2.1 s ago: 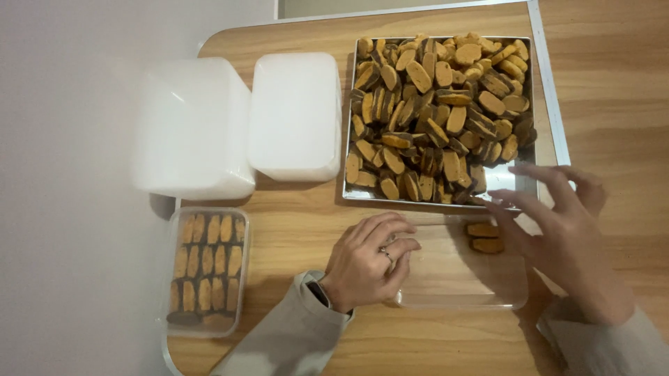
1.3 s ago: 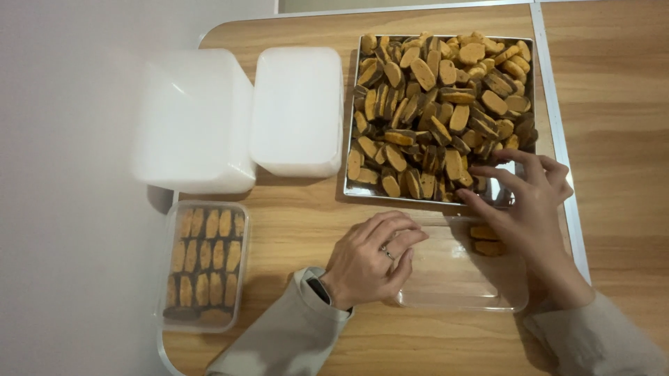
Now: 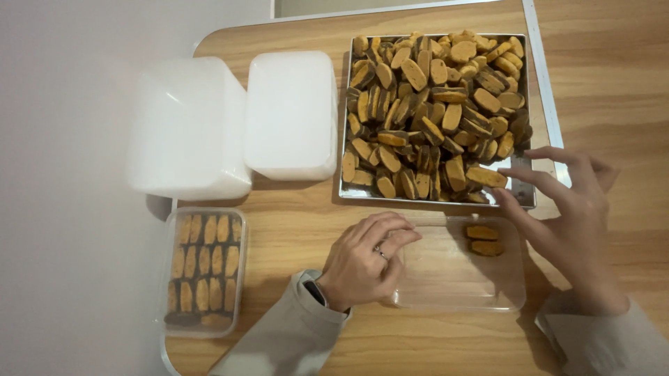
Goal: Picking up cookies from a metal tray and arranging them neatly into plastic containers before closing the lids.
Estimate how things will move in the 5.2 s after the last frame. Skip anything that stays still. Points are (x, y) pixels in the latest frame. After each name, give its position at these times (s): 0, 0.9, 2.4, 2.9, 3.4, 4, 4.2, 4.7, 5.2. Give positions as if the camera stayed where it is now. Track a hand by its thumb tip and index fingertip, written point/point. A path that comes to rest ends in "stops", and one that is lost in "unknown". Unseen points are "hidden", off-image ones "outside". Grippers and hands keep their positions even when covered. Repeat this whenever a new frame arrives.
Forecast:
clear plastic container: (454, 262) (454, 262) (454, 262) (454, 262) (454, 262) (454, 262) (454, 262) (445, 262) (429, 264)
oval chocolate-edged cookie: (486, 178) (478, 211) (480, 266) (482, 263) (481, 261) (483, 260) (484, 260) (468, 266) (468, 266)
left hand: (395, 250)/(415, 235) (405, 246)/(415, 230) (403, 241)/(413, 234) (404, 241)/(412, 235) (397, 243)/(411, 236) (391, 244)/(412, 239) (392, 243)/(413, 239) (386, 244)/(410, 240) (378, 237)/(404, 233)
right hand: (496, 189)/(508, 174) (494, 225)/(492, 202) (492, 281)/(493, 266) (492, 281)/(491, 266) (476, 284)/(460, 260) (477, 282)/(462, 262) (482, 277)/(474, 263) (496, 243)/(503, 222) (496, 197)/(502, 175)

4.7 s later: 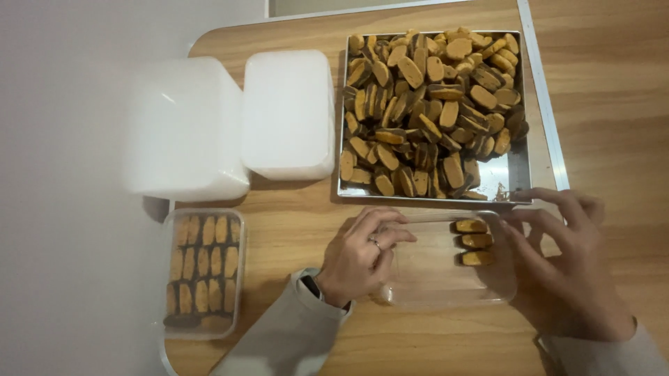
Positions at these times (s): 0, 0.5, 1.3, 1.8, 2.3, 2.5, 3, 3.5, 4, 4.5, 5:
clear plastic container: (444, 258) (426, 263) (427, 254) stops
oval chocolate-edged cookie: hidden hidden (471, 168) (472, 170) (471, 189) (474, 190) (474, 216) (434, 246) (424, 251) (430, 249) (445, 247)
left hand: (385, 241)/(409, 237) (377, 235)/(403, 231) (373, 235)/(403, 229) (377, 235)/(404, 229) (379, 235)/(404, 228) (377, 235)/(403, 229) (375, 233)/(402, 228) (413, 260)/(411, 235) (415, 259)/(410, 241) stops
right hand: (494, 238)/(502, 217) (493, 192)/(499, 170) (487, 186)/(474, 174) (488, 177)/(473, 175) (489, 200)/(487, 183) (492, 200)/(490, 187) (492, 226)/(490, 211) (454, 264)/(462, 248) (446, 260)/(444, 257) (432, 265)/(443, 237) (448, 263)/(453, 238)

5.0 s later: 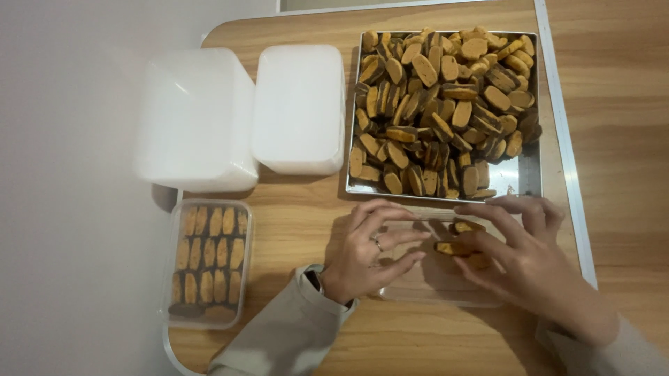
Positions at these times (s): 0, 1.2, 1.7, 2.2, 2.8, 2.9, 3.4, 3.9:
oval chocolate-edged cookie: (453, 248) (471, 271) (472, 266) stops
left hand: (425, 255)/(425, 234) (406, 232)/(414, 228) (406, 232)/(413, 230) (406, 233)/(410, 223) (399, 238)/(412, 222) (396, 239)/(412, 223) (395, 240)/(412, 220) (390, 229)/(392, 203)
right hand: (454, 264)/(461, 239) (472, 279)/(462, 270) (467, 276)/(462, 239) (466, 276)/(463, 220) (501, 189)/(497, 170) (491, 189)/(486, 168) (488, 175)/(483, 157) (489, 172)/(491, 163)

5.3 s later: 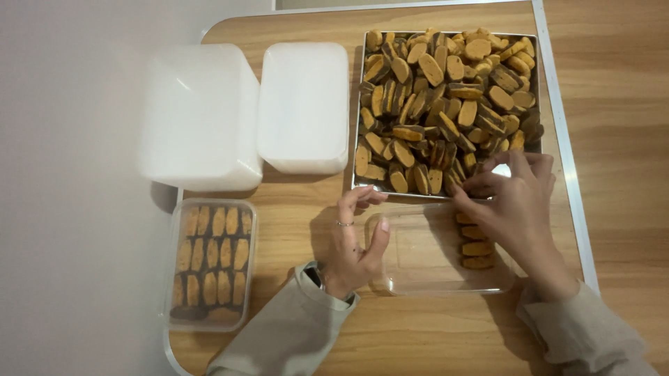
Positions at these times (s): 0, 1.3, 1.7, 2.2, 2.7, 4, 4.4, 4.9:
oval chocolate-edged cookie: (476, 186) (428, 236) (432, 250) (457, 259) (482, 275) stops
left hand: (385, 221)/(374, 188) (418, 251)/(412, 223) (427, 264)/(420, 237) (433, 277)/(431, 245) (420, 262)/(430, 247) (422, 259)/(428, 246) (421, 242)/(428, 235) (398, 218)/(390, 200)
right hand: (452, 190)/(464, 188) (439, 245)/(447, 227) (439, 265)/(441, 234) (460, 278)/(454, 249) (488, 283)/(486, 270) (498, 265)/(468, 250) (498, 231)/(498, 212) (501, 214)/(506, 203)

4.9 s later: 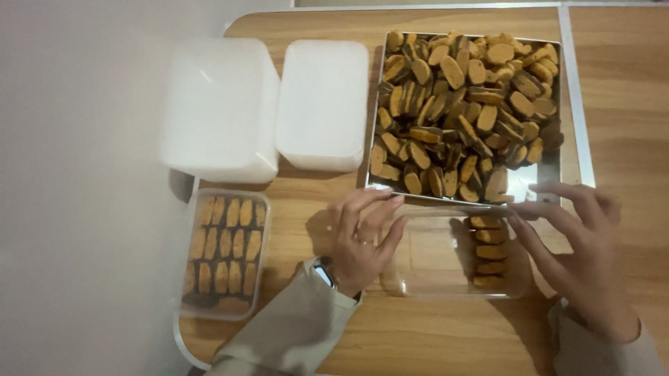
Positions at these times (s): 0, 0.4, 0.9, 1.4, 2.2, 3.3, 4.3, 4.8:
oval chocolate-edged cookie: (468, 193) (468, 193) (460, 190) (452, 188) (448, 219) stops
oval chocolate-edged cookie: (495, 184) (495, 184) (495, 184) (495, 184) (495, 184) (495, 184) (495, 188) (452, 227)
left hand: (408, 217)/(401, 199) (390, 202)/(387, 188) (385, 202)/(387, 189) (387, 205)/(393, 192) (413, 232)/(419, 219) (411, 209)/(421, 201) (407, 209)/(421, 201) (439, 240)/(439, 210)
right hand: (512, 219)/(518, 208) (492, 216)/(496, 204) (454, 195)/(467, 182) (445, 194)/(458, 178) (460, 224)/(463, 223) (476, 209)/(490, 203) (503, 190)/(507, 178) (477, 240)/(470, 223)

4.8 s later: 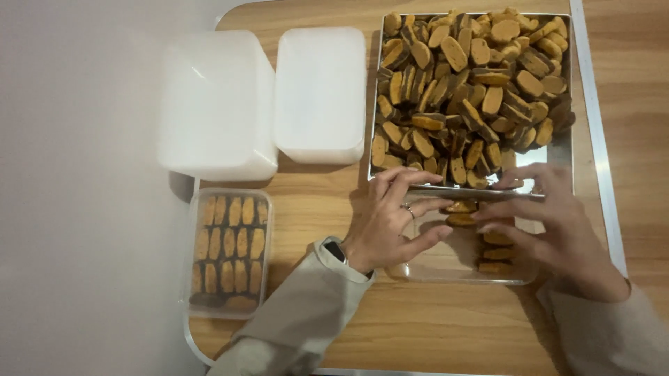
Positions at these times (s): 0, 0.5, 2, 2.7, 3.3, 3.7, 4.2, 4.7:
oval chocolate-edged cookie: hidden hidden (501, 142) (465, 245) (462, 241) stops
oval chocolate-edged cookie: hidden hidden hidden hidden hidden (471, 115) (472, 115) (464, 256)
left hand: (449, 233)/(448, 202) (451, 244)/(446, 219) (402, 188)/(407, 177) (407, 191)/(412, 181) stops
right hand: (489, 231)/(481, 214) (476, 252)/(468, 215) (488, 137)/(501, 133) (464, 251)/(454, 237) (465, 255)/(466, 237) (507, 198)/(511, 178) (471, 130)/(478, 106) (469, 264)/(464, 245)

